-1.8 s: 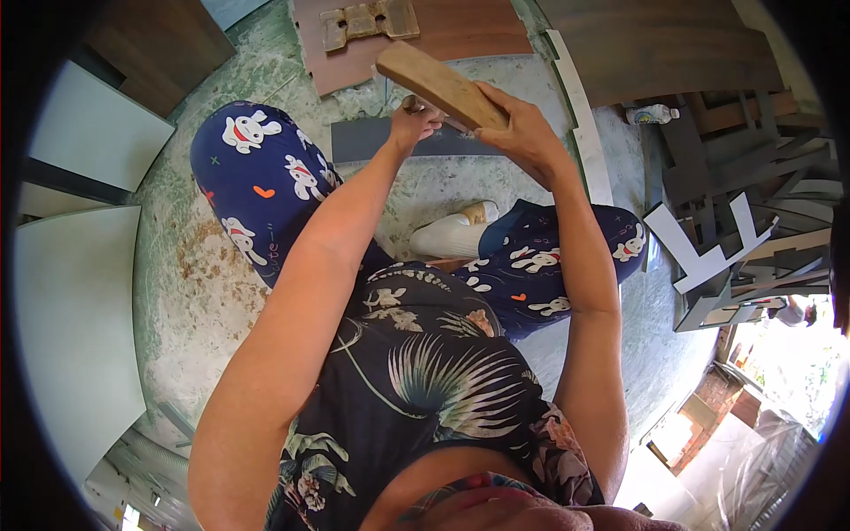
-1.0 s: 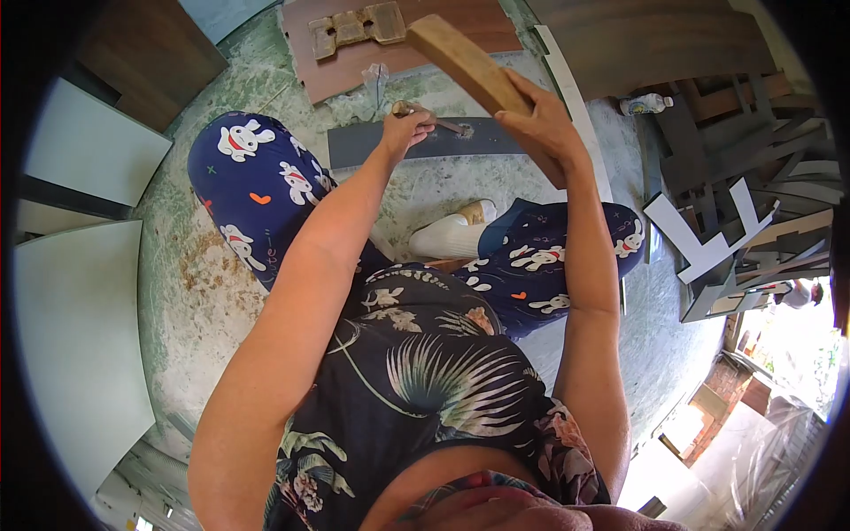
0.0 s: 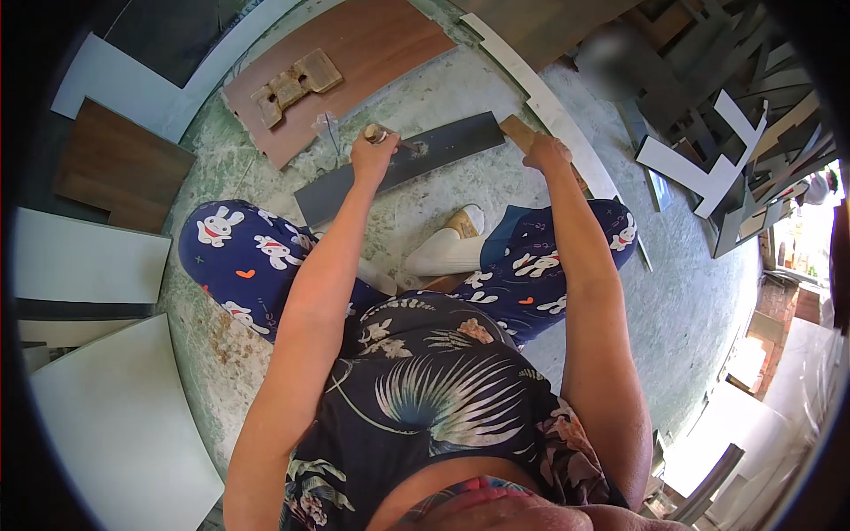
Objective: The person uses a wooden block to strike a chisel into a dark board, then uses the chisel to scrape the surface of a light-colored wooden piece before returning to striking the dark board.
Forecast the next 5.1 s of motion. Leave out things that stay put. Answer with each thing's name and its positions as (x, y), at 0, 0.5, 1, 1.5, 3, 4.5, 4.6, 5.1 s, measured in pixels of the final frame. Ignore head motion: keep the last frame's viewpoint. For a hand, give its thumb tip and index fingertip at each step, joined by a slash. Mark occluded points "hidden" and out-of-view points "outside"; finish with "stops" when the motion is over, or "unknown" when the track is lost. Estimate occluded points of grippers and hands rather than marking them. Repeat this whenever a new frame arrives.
long wooden block: (534, 146) (534, 152) (524, 135) (523, 124) (507, 150) (546, 148) (542, 144) (527, 134)
wooden-handled chisel: (388, 138) (400, 132) (395, 134) (403, 133) (446, 125) (404, 127) (402, 129) (406, 137)
left hand: (397, 135)/(386, 134) (413, 135)/(399, 123) (410, 133)/(396, 127) (417, 135)/(402, 125) (462, 134)/(451, 118) (417, 119)/(407, 117) (416, 127)/(407, 124) (418, 139)/(411, 133)
right hand: (531, 161)/(539, 144) (526, 165)/(532, 146) (523, 154)/(533, 128) (518, 143)/(533, 112) (500, 172)/(525, 132) (538, 166)/(567, 131) (534, 165)/(562, 129) (519, 156)/(545, 120)

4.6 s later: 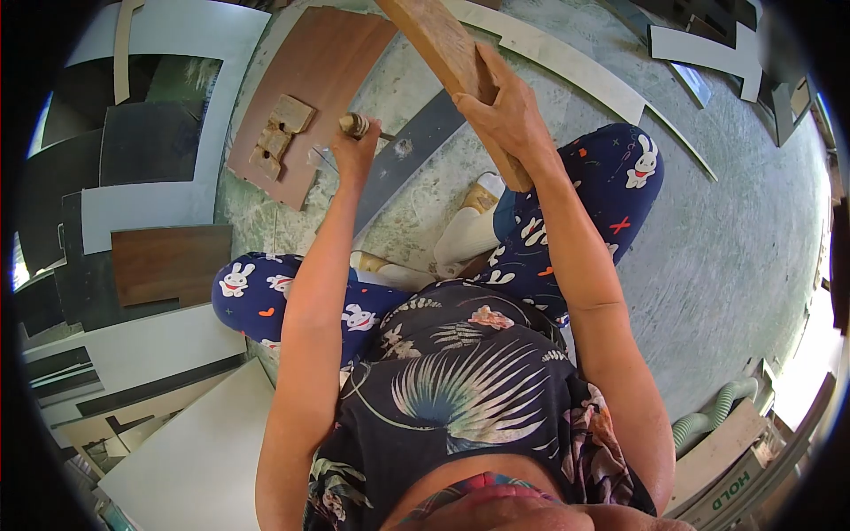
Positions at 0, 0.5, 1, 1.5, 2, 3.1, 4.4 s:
long wooden block: (465, 77) (453, 76) (416, 88) (411, 97) (442, 79) stops
wooden-handled chisel: (367, 130) (380, 135) (384, 136) (375, 126) (373, 124) (369, 115) (373, 131)
left hand: (378, 123)/(370, 124) (391, 131)/(382, 129) (400, 133)/(388, 130) (388, 118)/(378, 123) (383, 117)/(376, 122) (372, 104)/(369, 108) (384, 131)/(382, 127)
right hand: (462, 101)/(484, 51) (450, 101)/(469, 53) (427, 122)/(427, 63) (427, 126)/(426, 76) (448, 105)/(457, 57) (446, 107)/(455, 59) (443, 107)/(449, 58)

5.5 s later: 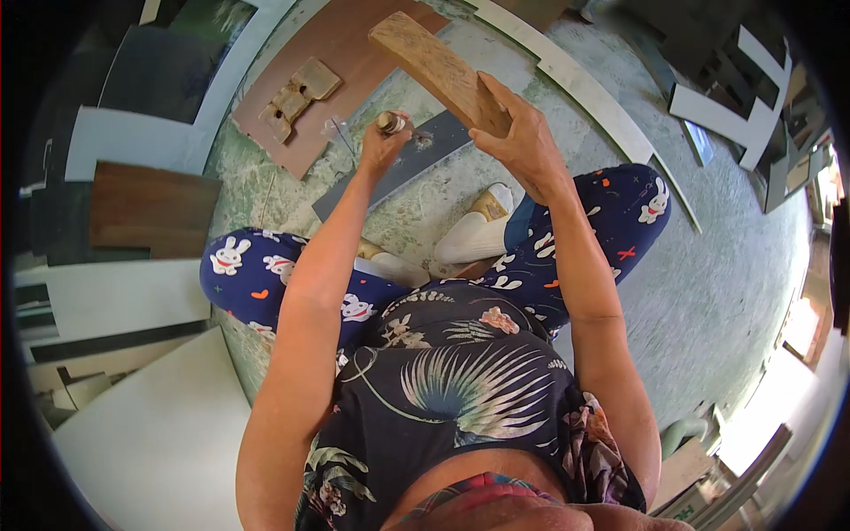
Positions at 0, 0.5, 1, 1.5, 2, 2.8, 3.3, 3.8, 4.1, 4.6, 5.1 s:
long wooden block: (467, 96) (414, 119) (437, 121) (479, 113) (496, 106) (508, 102) (508, 102) (504, 105) (506, 103) (508, 100) (501, 103)
wooden-handled chisel: (400, 127) (397, 129) (421, 111) (443, 104) (422, 101) (398, 132) (408, 137) (413, 139) (415, 138) (421, 145) (434, 163)
left hand: (409, 131)/(406, 119) (410, 132)/(410, 122) (434, 119)/(432, 98) (451, 117)/(441, 98) (438, 103)/(420, 90) (414, 127)/(408, 124) (424, 135)/(418, 130) (430, 138)/(422, 131) (430, 137)/(422, 129) (435, 145)/(426, 136) (448, 163)/(435, 148)
right hand: (477, 134)/(486, 76) (442, 151)/(425, 95) (455, 157)/(451, 96) (478, 138)/(499, 92) (491, 128)/(516, 86) (502, 127)/(528, 76) (499, 128)/(527, 76) (497, 134)/(519, 79) (500, 130)/(520, 76) (503, 132)/(524, 78) (496, 135)/(517, 80)

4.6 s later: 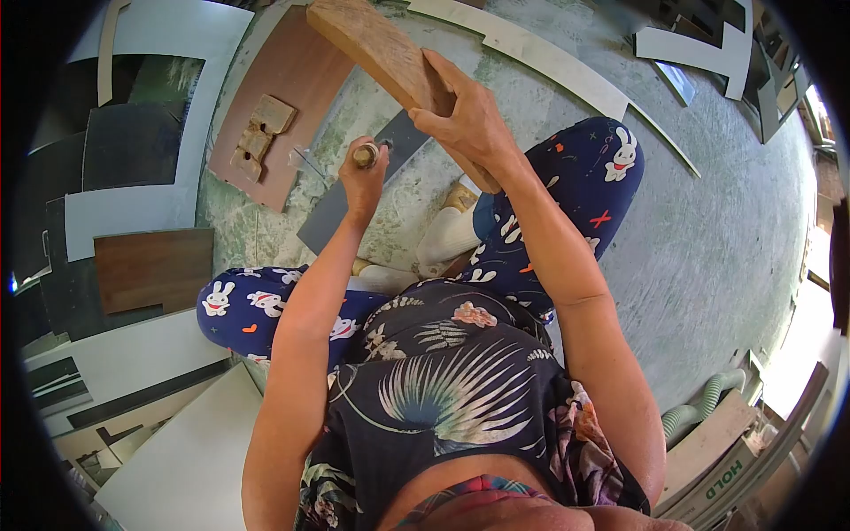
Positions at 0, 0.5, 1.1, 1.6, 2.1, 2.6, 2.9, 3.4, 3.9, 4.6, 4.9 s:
long wooden block: (418, 82) (411, 87) (348, 153) (337, 170) (353, 103) (768, 195) (630, 261) (613, 282) (612, 293) (610, 315) (610, 315)
wooden-handled chisel: (371, 153) (388, 167) (375, 162) (366, 150) (358, 139) (351, 139) (359, 137) (368, 140) (363, 143) (357, 137) (356, 138)
left hand: (385, 149)/(374, 142) (403, 163)/(385, 152) (387, 153)/(375, 145) (379, 145)/(371, 136) (373, 133)/(362, 128) (359, 126)/(346, 129) (372, 125)/(356, 128) (380, 128)/(355, 128) (371, 130)/(348, 133) (364, 127)/(345, 135) (367, 126)/(350, 130)
right hand: (419, 116)/(432, 56) (414, 121)/(425, 60) (406, 175)/(383, 120) (399, 177)/(376, 125) (410, 127)/(416, 60) (724, 176)/(749, 166) (605, 250)/(635, 243) (583, 281)/(612, 275) unknown

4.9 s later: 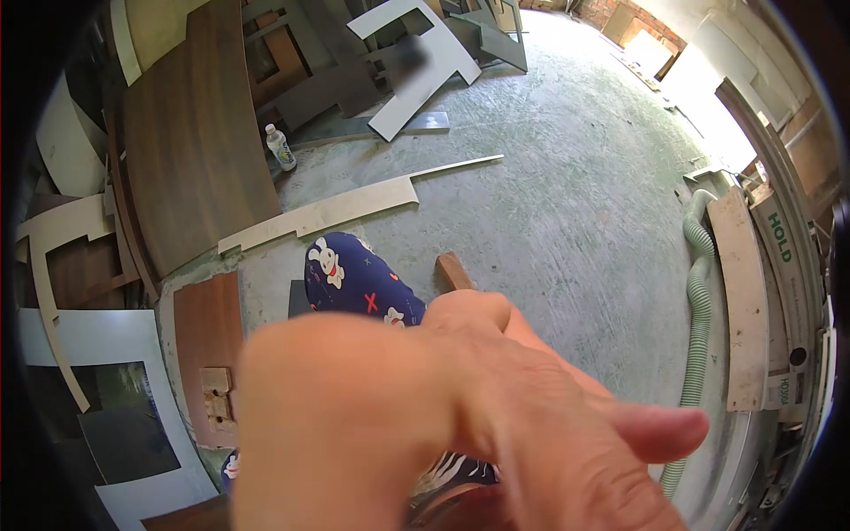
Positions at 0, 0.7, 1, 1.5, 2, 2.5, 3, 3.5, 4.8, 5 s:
wooden-handled chisel: (269, 356) (268, 358) (267, 359) (266, 360) (259, 381) (279, 385) (268, 393) (254, 421) (244, 427) (244, 427)
narrow dark gray board: (299, 303) (299, 303) (299, 303) (299, 303) (299, 303) (299, 303) (299, 303) (299, 303) (308, 364) (298, 364)
left hand: (267, 344)/(263, 354) (264, 347)/(258, 357) (265, 348)/(261, 358) (262, 350)/(259, 357) (246, 374)/(259, 378) (264, 387)/(277, 387) (260, 405)/(269, 397) (254, 436)/(259, 429) (298, 430)/(301, 447) (287, 431)/(298, 444)
right hand: (527, 495)/outside (349, 453)/(242, 472) (305, 248)/(314, 248) (323, 233)/(341, 229) (340, 234)/(358, 233) (297, 286)/(303, 277) (313, 310)/(317, 301) (309, 316)/(311, 305) (294, 338)/(299, 325) (295, 358)/(280, 349)

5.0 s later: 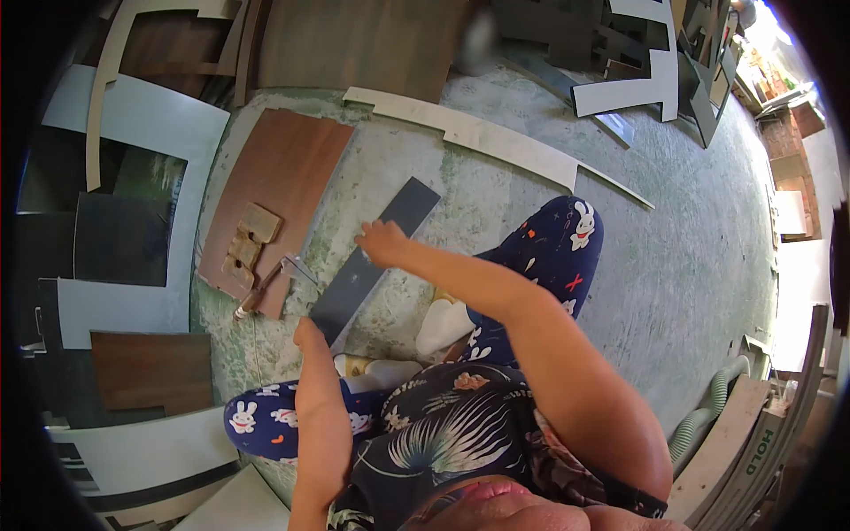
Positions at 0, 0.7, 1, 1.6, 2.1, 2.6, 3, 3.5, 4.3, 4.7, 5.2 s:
long wooden block: (563, 340) (563, 340) (563, 340) (563, 340) (563, 340) (569, 308) (554, 356) hidden hidden (553, 359) (565, 329)
wooden-handled chisel: (259, 291) (259, 291) (259, 291) (259, 291) (259, 291) (259, 291) (259, 291) (262, 288) (269, 297) (260, 300) (215, 231)
narrow dark gray board: (367, 264) (373, 254) (403, 208) (412, 204) (421, 196) (425, 199) (431, 198) (424, 215) stops
left hand: (304, 316)/(306, 333) (307, 311)/(309, 329) (330, 272)/(323, 291) (355, 271)/(347, 281) (380, 280)/(348, 248) (388, 289)/(359, 250) (402, 284)/(368, 255) (274, 284)/(271, 288) (249, 285)/(260, 283) (234, 297)/(247, 302) (206, 194)/(206, 203)
right hand: (373, 263)/(362, 242) (392, 235)/(378, 219) (426, 184)/(414, 173) (432, 183)/(419, 160) (568, 158)/(577, 135) (545, 321)/(574, 306) (546, 326)/(564, 317) (552, 321)/(567, 312) (550, 314)/(560, 307) (549, 323)/(554, 316) (546, 323)/(568, 318)

